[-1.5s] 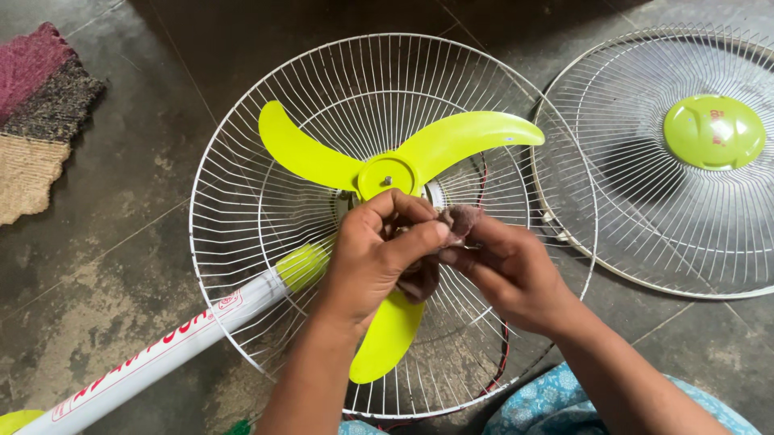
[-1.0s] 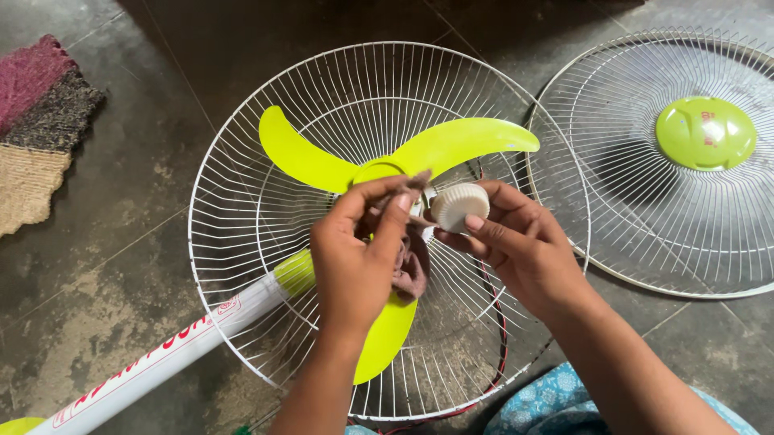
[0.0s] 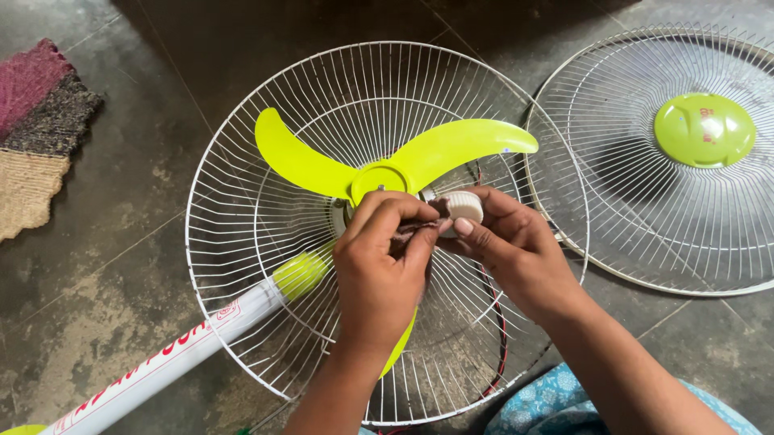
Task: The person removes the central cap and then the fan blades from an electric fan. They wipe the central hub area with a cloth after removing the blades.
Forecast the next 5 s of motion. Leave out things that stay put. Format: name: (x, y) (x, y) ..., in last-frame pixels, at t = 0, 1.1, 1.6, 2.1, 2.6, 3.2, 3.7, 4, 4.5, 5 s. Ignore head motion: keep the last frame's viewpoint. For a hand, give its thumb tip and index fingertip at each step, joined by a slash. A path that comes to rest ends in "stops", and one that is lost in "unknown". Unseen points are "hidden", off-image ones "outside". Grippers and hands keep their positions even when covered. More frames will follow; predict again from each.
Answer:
white ribbed plastic fan cap: (461, 211) (454, 225) (450, 228) (452, 228) (450, 220) (453, 229) (455, 224) (456, 221) (453, 227) (463, 216)
brownish-mauve cloth: (411, 234) (409, 280) (416, 282) (418, 284) (408, 280) (414, 281) (414, 281) (408, 280) (412, 287) (402, 276)
left hand: (441, 222)/(430, 215) (426, 232)/(423, 216) (423, 231)/(422, 226) (427, 233)/(423, 224) (416, 221)/(421, 212) (423, 235)/(419, 230) (418, 223)/(421, 222) (416, 215)/(422, 205) (427, 229)/(428, 226) (395, 196)/(399, 190)
right hand: (463, 223)/(448, 202) (453, 243)/(434, 219) (450, 248)/(429, 224) (451, 249)/(431, 223) (454, 231)/(439, 214) (451, 248)/(434, 223) (458, 241)/(439, 218) (461, 237)/(445, 219) (455, 247)/(449, 219) (474, 222)/(457, 196)

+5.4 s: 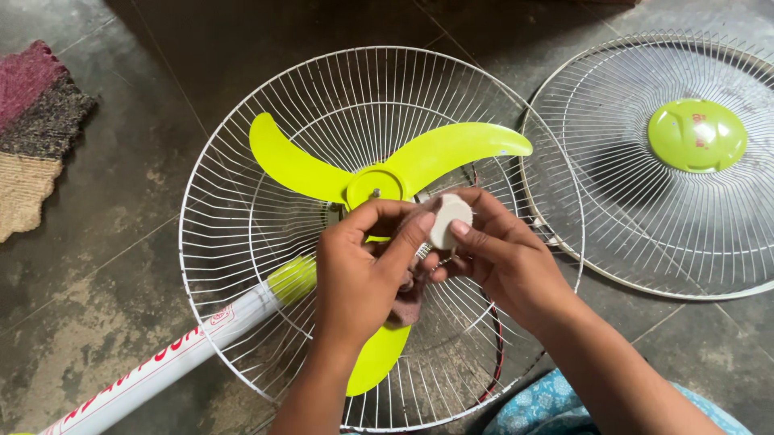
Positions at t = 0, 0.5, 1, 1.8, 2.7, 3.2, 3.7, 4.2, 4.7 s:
white ribbed plastic fan cap: (449, 221) (453, 228) (449, 238) (461, 212) (454, 217) (442, 226) (439, 237) (441, 230) (449, 231)
left hand: (420, 219)/(421, 218) (426, 240)/(427, 230) (425, 236)/(425, 244) (413, 212)/(411, 200) (426, 237)/(423, 201) (415, 232)/(416, 212) (411, 229)/(412, 211) (418, 219)/(415, 206) (420, 224)/(432, 213)
right hand: (461, 223)/(441, 201) (464, 236)/(437, 198) (457, 247)/(428, 207) (481, 207)/(454, 200) (463, 224)/(448, 207) (451, 234)/(436, 217) (455, 247)/(442, 215) (453, 240)/(445, 213) (459, 240)/(452, 211)

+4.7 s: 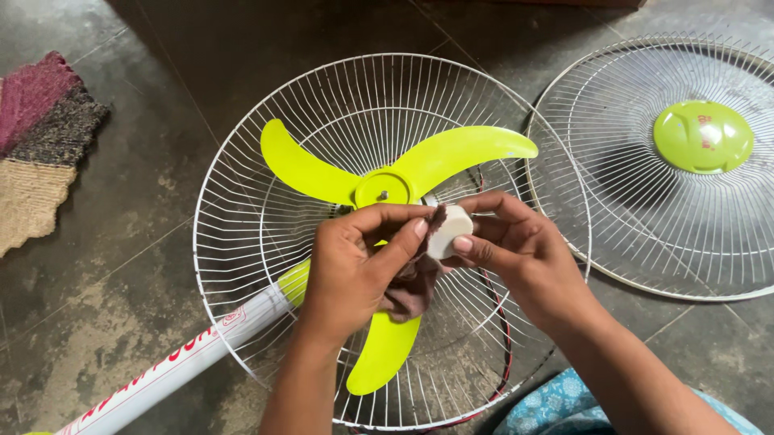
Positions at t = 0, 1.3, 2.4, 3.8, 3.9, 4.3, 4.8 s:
white ribbed plastic fan cap: (450, 232) (412, 200) (423, 226) (443, 218) (454, 228) (483, 206) (450, 218)
brownish-mauve cloth: (411, 284) (423, 263) (443, 254) (437, 272) (439, 274) (417, 243) (409, 217)
left hand: (421, 226)/(433, 214) (399, 205)/(396, 185) (434, 235)/(434, 217) (419, 250)/(451, 226) (423, 249)/(455, 227) (441, 240)/(435, 235) (417, 223)/(408, 213)
right hand: (460, 241)/(453, 212) (494, 204)/(472, 194) (455, 237)/(450, 206) (485, 217)/(463, 191) (466, 235)/(460, 193) (487, 214)/(491, 180) (501, 211)/(458, 195)

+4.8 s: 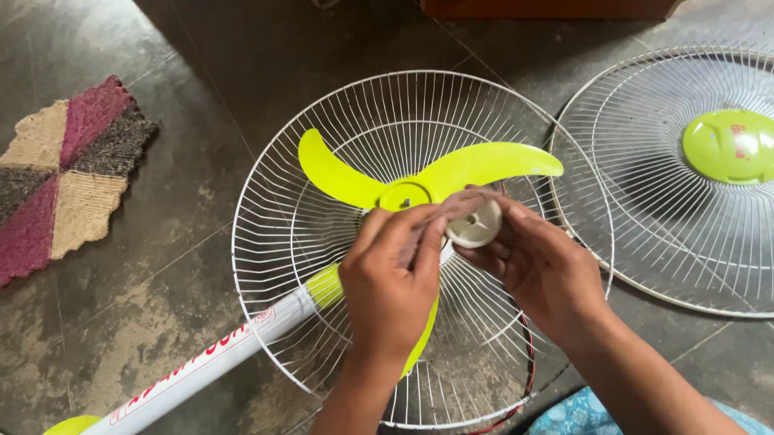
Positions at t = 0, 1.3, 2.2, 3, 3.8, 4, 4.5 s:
white ribbed plastic fan cap: (473, 221) (471, 281) (477, 265) (485, 254) (480, 253) (479, 268) (496, 268)
brownish-mauve cloth: (433, 217) (455, 255) (440, 251) (432, 284) (436, 278) (421, 300) (427, 302)
left hand: (440, 223)/(432, 213) (454, 285)/(453, 264) (426, 258)/(438, 245) (456, 272)/(462, 261) (447, 256)/(452, 260) (414, 238)/(428, 251) (426, 235)/(442, 247)
right hand: (523, 214)/(480, 199) (498, 253)/(448, 247) (511, 236)/(460, 244) (525, 229)/(469, 223) (518, 233)/(468, 223) (533, 225)/(467, 245) (469, 268)/(463, 249)

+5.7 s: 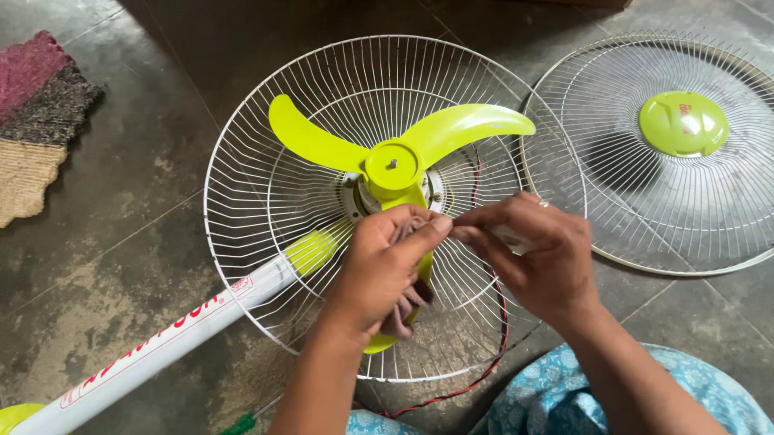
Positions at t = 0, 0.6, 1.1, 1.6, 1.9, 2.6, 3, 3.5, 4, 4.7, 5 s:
white ribbed plastic fan cap: (514, 238) (499, 241) (485, 216) (474, 216) (473, 213) (465, 209) (460, 215) (463, 210) (448, 207) (483, 234) (478, 236)
brownish-mauve cloth: (409, 284) (445, 242) (450, 247) (442, 243) (436, 240) (425, 233) (415, 233) (438, 235) (408, 231) (454, 247) (441, 251)
left hand: (443, 221)/(445, 234) (482, 224)/(482, 208) (475, 230)/(468, 217) (466, 225)/(462, 209) (462, 225)/(470, 189) (454, 219)/(454, 207) (447, 223)/(449, 204) (449, 220)/(459, 196) (436, 209)/(424, 184) (475, 241)/(464, 197) (476, 242)/(467, 203)
right hand: (459, 231)/(461, 225) (507, 182)/(493, 220) (535, 168)/(466, 175) (509, 203)/(458, 166) (523, 196)/(462, 164) (502, 196)/(455, 168) (481, 208)/(447, 176) (505, 192)/(448, 183) (476, 216)/(451, 176) (498, 188)/(464, 228) (501, 186)/(470, 230)

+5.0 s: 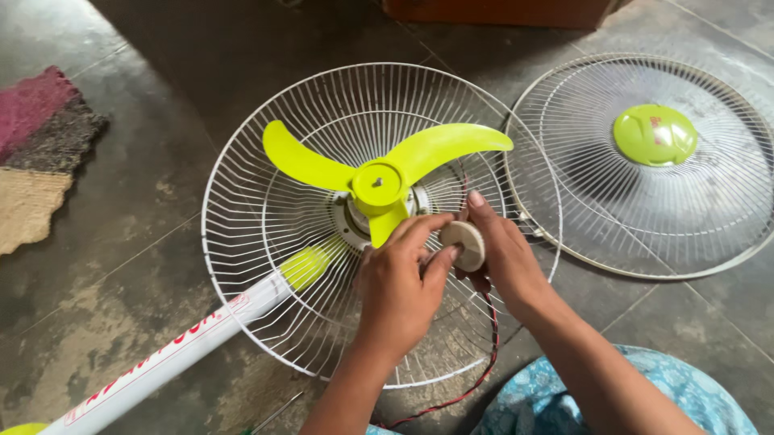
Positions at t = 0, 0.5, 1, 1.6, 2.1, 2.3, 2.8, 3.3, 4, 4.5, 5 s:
white ribbed plastic fan cap: (462, 245) (425, 222) (448, 234) (467, 230) (467, 239) (467, 240) (486, 222) (427, 224) (437, 231) (443, 238) (446, 218)
brownish-mauve cloth: (427, 259) (393, 299) (407, 310) (432, 307) (425, 250) (425, 249) (371, 237) (370, 239) (376, 274) (431, 228) (392, 235)
left hand: (459, 250)/(451, 214) (416, 226)/(414, 211) (437, 238)/(436, 234) (465, 237)/(452, 264) (469, 245)/(451, 215) (463, 245)/(448, 219) (409, 221)/(405, 209) (398, 212)/(389, 209) (362, 201)/(368, 203) (429, 233)/(430, 200) (412, 225)/(411, 221)
right hand: (484, 198)/(457, 241) (458, 245)/(437, 192) (469, 257)/(450, 199) (503, 195)/(451, 217) (489, 198)/(455, 228) (489, 199)/(461, 221) (505, 177)/(463, 219) (460, 217)/(423, 197) (458, 229)/(425, 201) (449, 221)/(430, 209) (480, 207)/(442, 181)

